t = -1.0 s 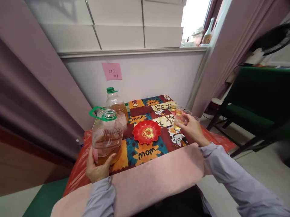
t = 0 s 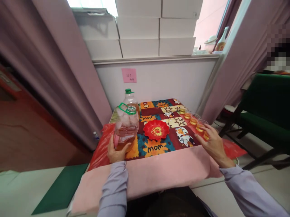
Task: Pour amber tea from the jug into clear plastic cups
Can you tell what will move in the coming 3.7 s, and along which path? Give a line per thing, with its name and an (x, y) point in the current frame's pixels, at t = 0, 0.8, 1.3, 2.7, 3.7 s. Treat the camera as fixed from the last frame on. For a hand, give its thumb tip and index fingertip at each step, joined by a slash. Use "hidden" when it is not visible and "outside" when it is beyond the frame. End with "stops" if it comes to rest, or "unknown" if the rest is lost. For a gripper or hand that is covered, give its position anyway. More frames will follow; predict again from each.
right hand: (196, 134)/(198, 128) (143, 120)/(141, 119) (133, 118)/(132, 118) (158, 127)/(156, 128) (153, 128)/(159, 117)

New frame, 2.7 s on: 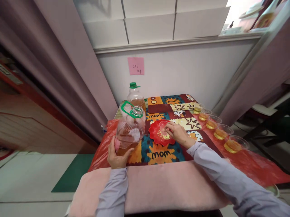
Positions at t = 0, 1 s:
right hand: (166, 129)/(164, 130) (160, 132)/(169, 118)

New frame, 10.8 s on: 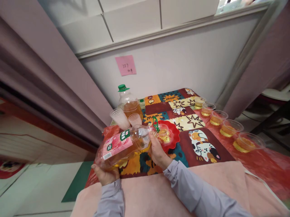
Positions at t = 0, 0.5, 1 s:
right hand: (149, 131)/(145, 128) (137, 128)/(139, 124) (114, 139)/(129, 130)

